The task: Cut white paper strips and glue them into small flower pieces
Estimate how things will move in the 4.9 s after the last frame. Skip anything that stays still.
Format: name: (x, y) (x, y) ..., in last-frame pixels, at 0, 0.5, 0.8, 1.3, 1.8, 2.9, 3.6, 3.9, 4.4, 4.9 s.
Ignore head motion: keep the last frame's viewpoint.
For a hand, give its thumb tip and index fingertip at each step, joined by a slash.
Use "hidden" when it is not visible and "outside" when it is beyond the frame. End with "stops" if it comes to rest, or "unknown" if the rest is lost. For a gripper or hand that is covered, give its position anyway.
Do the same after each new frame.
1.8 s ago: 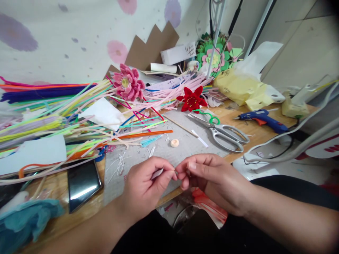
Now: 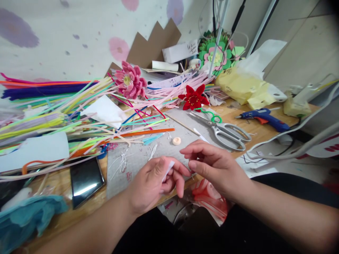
small white paper strip: (169, 169) (144, 190) (130, 202) (106, 221) (92, 162) (107, 166) (142, 153) (173, 142) (180, 145) (179, 146)
short white thread: hidden hidden hidden hidden (110, 149) (117, 152) (155, 149) (181, 141) (187, 155) (184, 153)
blue hot glue gun: (263, 116) (263, 116) (263, 116) (263, 116) (263, 116) (263, 116) (263, 116) (263, 116) (263, 116) (245, 123)
left hand: (171, 153)/(191, 177) (189, 172)/(187, 191) (159, 207)/(167, 216) (107, 220)/(107, 239) (104, 160)/(110, 152) (117, 166)/(115, 172) (161, 156)/(155, 160) (192, 144)/(183, 149) (190, 145)/(185, 157) (187, 146)/(183, 158)
right hand: (187, 163)/(182, 155) (180, 171)/(184, 176) (168, 168)/(170, 173) (129, 156)/(132, 153) (121, 145)/(122, 147) (126, 136)/(127, 138) (158, 149)/(158, 150) (188, 142)/(185, 141) (260, 108)/(258, 111) unknown

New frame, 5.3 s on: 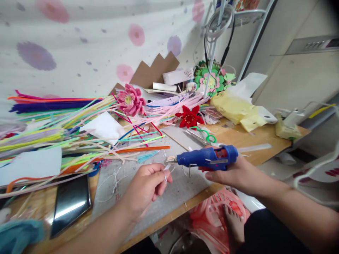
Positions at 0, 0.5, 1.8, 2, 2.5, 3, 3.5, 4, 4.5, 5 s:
small white paper strip: (166, 169) (163, 167) (166, 171) (167, 169) (168, 168) (167, 166) (165, 164) (167, 165) (171, 167) (174, 170)
short white thread: (166, 179) (165, 175) (168, 176) (170, 174) (173, 171) (167, 180) (167, 179) (176, 167) (176, 179) (178, 182)
blue hot glue gun: (211, 157) (211, 164) (211, 167) (218, 154) (252, 127) (250, 136) stops
right hand: (206, 175)/(203, 165) (204, 170)/(206, 172) (207, 173)/(210, 175) (212, 160)/(215, 160) (245, 126)/(252, 134) (220, 140)/(221, 142) (168, 164)/(172, 167) (175, 171)/(179, 170) (173, 172)/(175, 170) (174, 176)/(174, 170)

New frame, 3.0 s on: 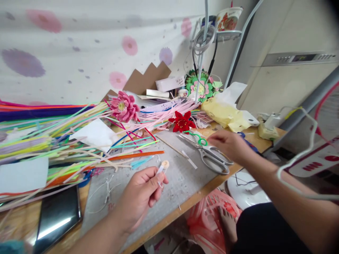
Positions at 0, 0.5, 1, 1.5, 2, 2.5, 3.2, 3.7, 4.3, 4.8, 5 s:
small white paper strip: (160, 170) (159, 169) (161, 169) (164, 172) (167, 174) (168, 177) stops
short white thread: (160, 184) (160, 183) (169, 171) (169, 182) (171, 185) (173, 190) (172, 187) (173, 189) (170, 188) (170, 185) (169, 185)
left hand: (166, 171)/(167, 184) (166, 171)/(163, 185) (164, 170)/(165, 181) (164, 174)/(161, 191) (166, 176)/(165, 192) (167, 179)/(163, 196) (167, 181)/(166, 196) (168, 180)/(167, 196) (167, 181)/(166, 197) (168, 182)/(165, 200) (168, 181)/(164, 200)
right hand: (210, 143)/(210, 145) (161, 168)/(165, 171) (168, 175)/(172, 174) (166, 176)/(168, 174) (168, 180)/(168, 174) (170, 183)/(170, 180) (168, 178)/(170, 183) (169, 173)/(173, 184) (163, 187)/(170, 184) (171, 180)/(169, 185) (172, 179)/(168, 185)

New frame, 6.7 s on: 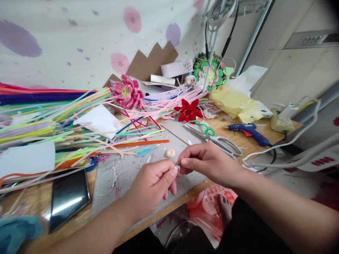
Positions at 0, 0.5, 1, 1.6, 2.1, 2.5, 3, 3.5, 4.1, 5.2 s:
small white paper strip: (177, 168) (177, 169) (175, 167) (174, 165) (170, 160) (166, 156) (159, 153) (160, 155) (163, 156) (163, 156)
blue hot glue gun: (248, 129) (248, 129) (248, 129) (248, 129) (252, 128) (250, 124) (210, 150) (203, 159) stops
left hand: (176, 171)/(176, 189) (176, 172)/(174, 190) (174, 170)/(174, 187) (174, 167)/(174, 179) (170, 161)/(167, 173) (168, 156)/(166, 162) (159, 153)/(159, 159) (161, 155)/(161, 161) (162, 156)/(163, 158) (162, 157)/(164, 160)
right hand: (180, 163)/(179, 169) (180, 168)/(177, 171) (181, 164)/(178, 170) (178, 163)/(177, 168) (255, 124)/(259, 130) (250, 126)/(253, 128) (201, 170)/(201, 165) (197, 176)/(200, 173) (198, 175)/(199, 173) (199, 175)/(204, 176)

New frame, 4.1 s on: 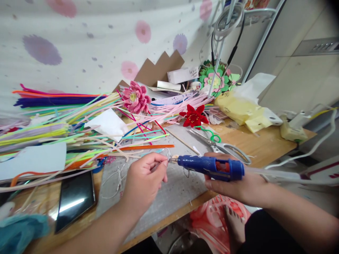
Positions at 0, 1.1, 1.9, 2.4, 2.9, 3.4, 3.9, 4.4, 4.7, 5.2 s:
small white paper strip: (168, 161) (169, 161) (169, 160) (173, 162) (178, 168) (178, 169) stops
blue hot glue gun: (213, 167) (214, 167) (263, 125) (257, 134) (255, 136) stops
left hand: (168, 161)/(169, 163) (168, 162)/(170, 165) (171, 160)/(169, 166) (172, 162)/(170, 167) (177, 168)/(175, 174) (176, 170)/(176, 175) (177, 170)/(176, 174) (175, 168)/(176, 175) (176, 171)/(178, 176) (178, 174)/(179, 180)
right hand: (205, 183)/(205, 180) (206, 183)/(211, 184) (249, 126)/(256, 131) (250, 129)/(263, 138) (182, 168)/(178, 169) (180, 170)/(179, 171) (179, 168)/(180, 170) (179, 169)/(181, 175) (181, 170)/(182, 173) (181, 170)/(180, 177)

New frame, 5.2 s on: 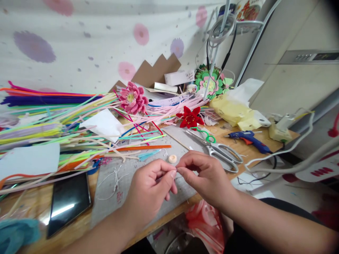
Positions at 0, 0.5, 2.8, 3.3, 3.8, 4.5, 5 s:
small white paper strip: (176, 170) (174, 167) (156, 151) (157, 153) (158, 153) (161, 152) (172, 161)
large silver scissors: (210, 147) (210, 147) (197, 187) (195, 185) (196, 186) (199, 181) (208, 148)
left hand: (176, 172)/(177, 178) (173, 166)/(173, 176) (158, 150)/(156, 156) (160, 152)/(158, 159) (161, 153)/(158, 160) (162, 152)/(162, 157) (172, 171)/(181, 171)
right hand: (179, 169)/(178, 175) (177, 165)/(176, 167) (212, 217)/(195, 185) (199, 211)/(188, 196) (198, 206)/(193, 204) (221, 192)/(202, 208) (212, 155)/(212, 146)

